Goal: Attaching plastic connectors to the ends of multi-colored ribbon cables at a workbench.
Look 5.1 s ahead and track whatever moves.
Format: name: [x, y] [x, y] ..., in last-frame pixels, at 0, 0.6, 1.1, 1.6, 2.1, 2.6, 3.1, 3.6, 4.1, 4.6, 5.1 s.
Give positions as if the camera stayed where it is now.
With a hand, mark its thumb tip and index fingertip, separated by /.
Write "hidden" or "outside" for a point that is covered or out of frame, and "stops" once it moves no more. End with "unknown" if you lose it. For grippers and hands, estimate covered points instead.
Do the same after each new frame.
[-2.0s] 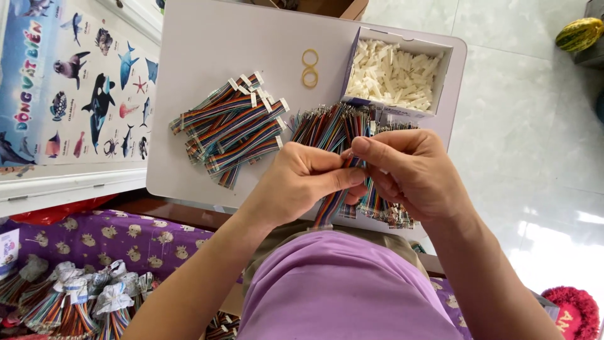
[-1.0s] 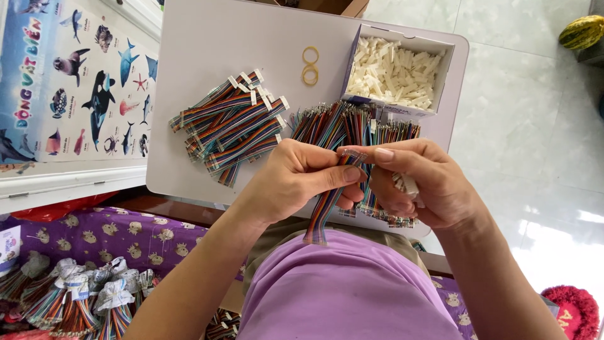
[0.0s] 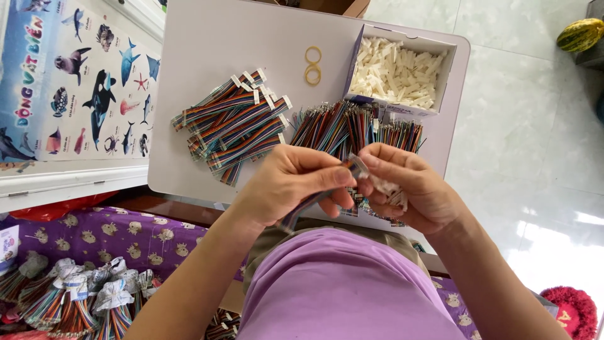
multi-colored ribbon cable: [316, 197] [327, 202] [305, 205] [300, 205] [298, 207] [299, 206] [303, 206] [320, 203] [334, 178] [319, 170] [305, 168]
white plastic connector: hidden hidden [365, 186] [360, 188] [360, 189] [359, 187] [354, 180] [348, 185] [346, 181] [348, 163] [328, 163]
handful of white plastic connectors: [389, 192] [397, 202] [404, 202] [404, 204] [401, 197] [398, 192] [387, 179] [379, 186] [375, 181] [378, 169] [375, 171]
left hand: [342, 168]/[351, 178] [357, 185]/[366, 190] [348, 191]/[346, 204] [344, 193]/[341, 204] [343, 194]/[339, 207] [346, 194]/[341, 206] [347, 189]/[346, 198] [340, 191]/[337, 205] [338, 188]/[333, 198] [339, 176]/[332, 184] [306, 162]/[306, 167]
right hand: [377, 159]/[363, 159] [375, 178]/[352, 170] [379, 184]/[362, 174] [375, 185]/[360, 175] [371, 185]/[357, 176] [368, 183]/[356, 177] [360, 180]/[351, 173] [352, 186]/[347, 180] [346, 184]/[343, 179] [353, 168]/[347, 161] [351, 166]/[342, 159]

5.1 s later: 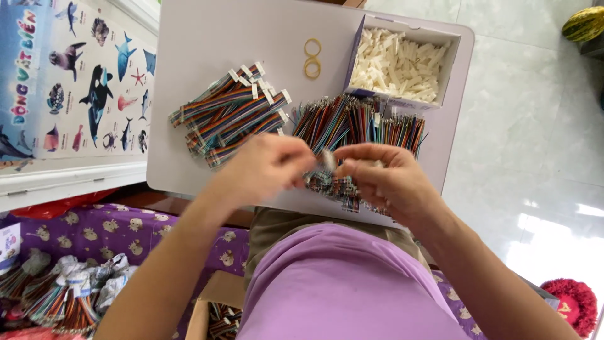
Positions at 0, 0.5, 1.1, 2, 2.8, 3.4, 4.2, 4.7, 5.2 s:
multi-colored ribbon cable: [304, 165] [256, 124] stops
multi-colored ribbon cable: hidden hidden [332, 149] [353, 154] [344, 165] [339, 207] [334, 201] [325, 205] [316, 192]
white plastic connector: [327, 161] [283, 94] stops
handful of white plastic connectors: [376, 167] [424, 161] [357, 194] hidden [378, 213] hidden hidden hidden [388, 172]
left hand: [305, 159]/[305, 164] [334, 174]/[326, 139] [326, 168]/[314, 168] [355, 186]/[371, 181] [350, 141]/[361, 142] [364, 172]/[374, 173] [362, 170]/[370, 172] [360, 168]/[371, 169] [345, 156]/[357, 161]
right hand: [351, 163]/[342, 155] [420, 121]/[401, 132] [339, 166]/[327, 188] [366, 189]/[370, 199] [347, 227]/[350, 232] [373, 145]/[356, 157] [373, 145]/[358, 150] [363, 155]/[351, 153] [384, 146]/[349, 133]

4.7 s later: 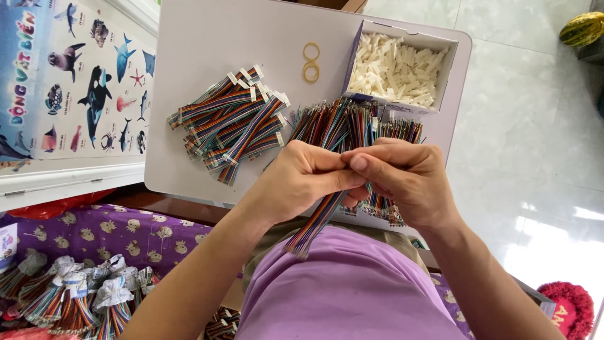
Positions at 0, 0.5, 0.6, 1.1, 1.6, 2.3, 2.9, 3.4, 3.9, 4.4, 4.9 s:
multi-colored ribbon cable: [324, 210] [315, 196] [313, 196] [313, 206] [304, 207] [299, 203] [303, 199] [316, 194] [317, 171] [310, 174] [310, 169]
white plastic connector: hidden hidden hidden hidden [357, 178] [355, 181] [353, 179] [356, 171] [346, 168] [345, 166] [350, 161]
handful of white plastic connectors: hidden [386, 177] [387, 177] [382, 192] [391, 196] [395, 198] [392, 174] [392, 172] [381, 171] [380, 168] [384, 179]
left hand: [359, 173]/[370, 174] [344, 161]/[356, 166] [341, 160]/[351, 163] [344, 177]/[353, 184] [343, 187]/[346, 196] [342, 185]/[342, 195] [344, 186]/[343, 192] [342, 178]/[349, 187] [341, 173]/[333, 185] [333, 179]/[319, 181] [343, 178]/[331, 155]
right hand: [362, 160]/[350, 158] [383, 151]/[349, 138] [380, 156]/[354, 142] [365, 162]/[348, 161] [368, 173]/[355, 172] [368, 177]/[357, 173] [361, 178]/[355, 173] [360, 171]/[356, 169] [350, 176]/[345, 173] [354, 167]/[349, 163] [357, 160]/[352, 159]

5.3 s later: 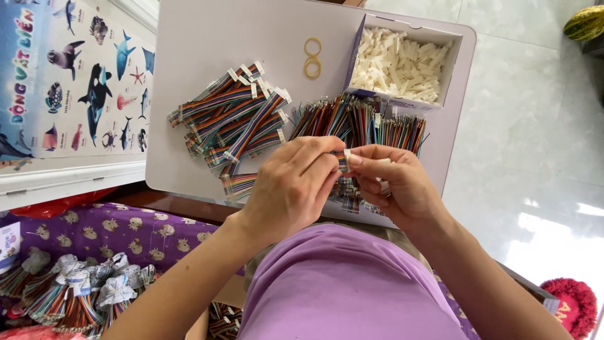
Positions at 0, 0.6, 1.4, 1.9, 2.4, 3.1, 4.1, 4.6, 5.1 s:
multi-colored ribbon cable: [288, 174] [207, 93] stops
multi-colored ribbon cable: hidden hidden [337, 136] [324, 145] [330, 204] [325, 209] [322, 192] [314, 203] [304, 202]
white plastic connector: hidden hidden hidden hidden hidden hidden hidden [355, 160] [361, 176]
handful of white plastic connectors: [383, 179] hidden hidden hidden [398, 149] [401, 156] [397, 148] [389, 187] [401, 192]
left hand: [338, 172]/[334, 166] [318, 180]/[300, 177] [349, 182]/[361, 181] [320, 117]/[332, 122] [365, 165]/[370, 168] [362, 168]/[370, 172] [354, 157]/[363, 165] [348, 176]/[355, 182] [344, 183]/[346, 194]
right hand: [355, 156]/[350, 158] [370, 145]/[356, 153] [353, 190]/[354, 205] [346, 206]/[337, 215] [377, 142]/[358, 147] [369, 147]/[351, 152] [370, 140]/[356, 143] [372, 159]/[350, 148] [374, 173]/[361, 168]

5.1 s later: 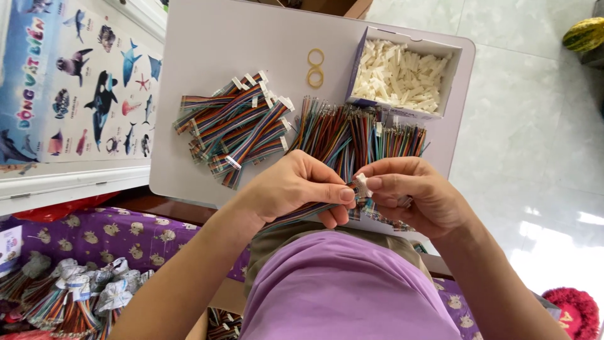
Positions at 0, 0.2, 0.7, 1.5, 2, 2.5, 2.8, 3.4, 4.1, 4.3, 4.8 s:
multi-colored ribbon cable: [307, 210] [305, 210] [302, 208] [303, 204] [306, 208] [302, 209] [302, 211] [295, 185] [289, 186] [260, 140] [237, 111]
white plastic connector: [362, 184] [362, 185] [357, 184] [347, 182] [342, 188] [351, 181] [351, 181] [350, 169] [339, 168] [298, 121] [264, 77]
handful of white plastic connectors: [402, 200] [401, 201] [395, 194] [385, 183] [378, 187] [387, 180] [385, 180] stops
left hand: [346, 191]/[348, 201] [346, 193]/[348, 202] [345, 193]/[345, 201] [338, 188]/[334, 202] [337, 194]/[336, 201] [337, 189]/[336, 201] [338, 189]/[337, 203] [341, 178]/[335, 185] [335, 180]/[326, 182] [292, 133]/[287, 128] [283, 184]/[270, 165]
right hand: [375, 181]/[362, 177] [374, 182]/[362, 176] [367, 182]/[356, 176] [354, 184]/[351, 180] [346, 192]/[345, 188] [351, 186]/[349, 181] [353, 183]/[349, 181] [354, 171]/[350, 169] [346, 170]/[342, 168] [358, 152]/[351, 153] [374, 143]/[359, 153]

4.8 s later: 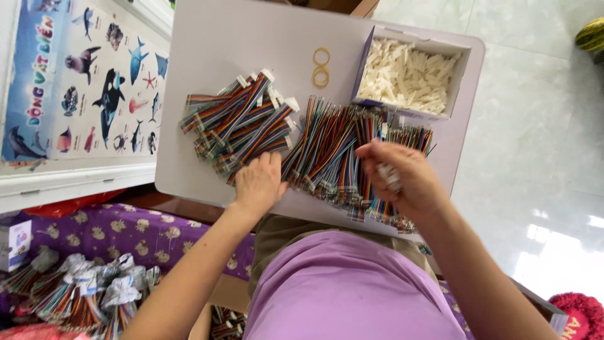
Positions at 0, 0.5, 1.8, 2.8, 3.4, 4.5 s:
multi-colored ribbon cable: hidden [327, 157] [356, 206] [322, 218] [306, 192] [255, 168]
handful of white plastic connectors: [389, 177] [356, 203] hidden hidden [377, 196] hidden
left hand: [286, 184]/[274, 164] [339, 200]/[328, 184] [393, 178]/[394, 182] [358, 175]/[368, 187] [335, 169]/[345, 175] [273, 137]/[281, 141]
right hand: [379, 144]/[363, 154] [341, 175]/[337, 196] [409, 148]/[380, 158] [368, 154]/[348, 163] [390, 150]/[340, 142] [311, 152]/[313, 144]

